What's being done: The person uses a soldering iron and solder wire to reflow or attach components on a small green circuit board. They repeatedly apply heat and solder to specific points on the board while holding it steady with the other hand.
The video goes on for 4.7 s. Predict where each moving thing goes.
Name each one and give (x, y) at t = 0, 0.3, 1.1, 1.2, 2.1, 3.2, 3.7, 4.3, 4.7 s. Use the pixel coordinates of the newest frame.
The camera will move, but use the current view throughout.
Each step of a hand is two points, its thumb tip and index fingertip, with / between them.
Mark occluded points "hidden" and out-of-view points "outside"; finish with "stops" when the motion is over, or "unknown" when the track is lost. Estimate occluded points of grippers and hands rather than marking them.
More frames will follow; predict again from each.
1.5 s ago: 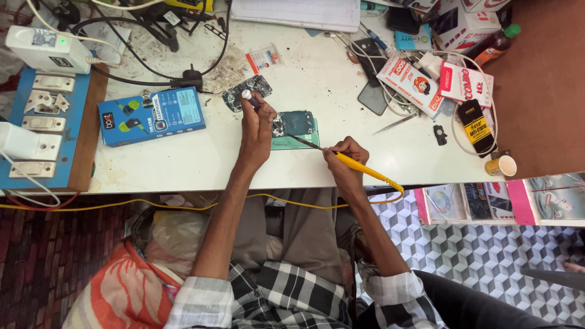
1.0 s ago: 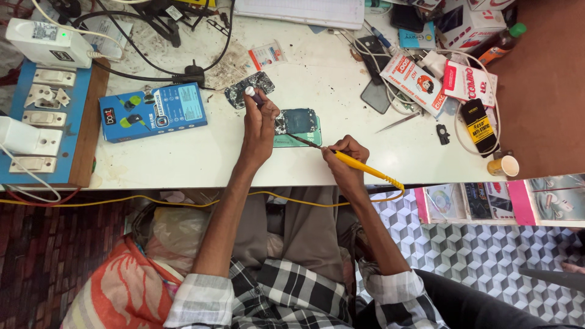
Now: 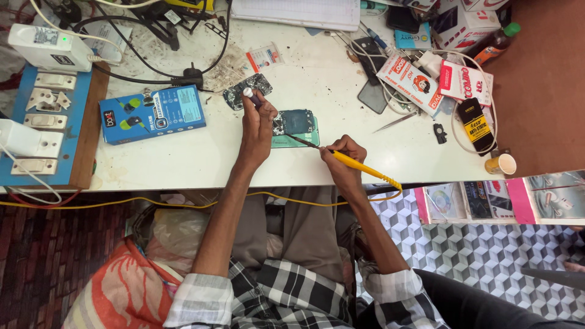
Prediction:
right hand: (323, 147)/(331, 153) (324, 147)/(333, 153) (330, 146)/(341, 153) (329, 147)/(339, 153) (332, 147)/(343, 154) (334, 147)/(345, 156) (338, 148)/(350, 157) stops

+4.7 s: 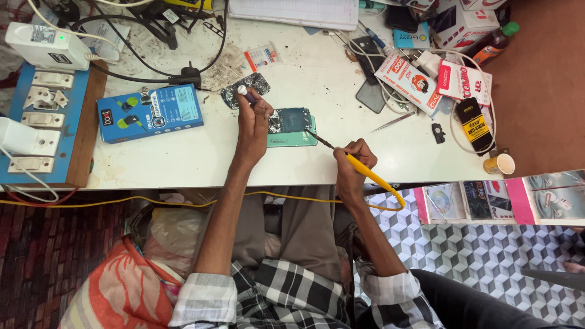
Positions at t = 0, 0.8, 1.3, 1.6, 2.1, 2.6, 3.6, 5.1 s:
right hand: (337, 149)/(349, 158) (333, 149)/(345, 158) (332, 149)/(344, 157) (329, 149)/(339, 156) (328, 148)/(337, 154) stops

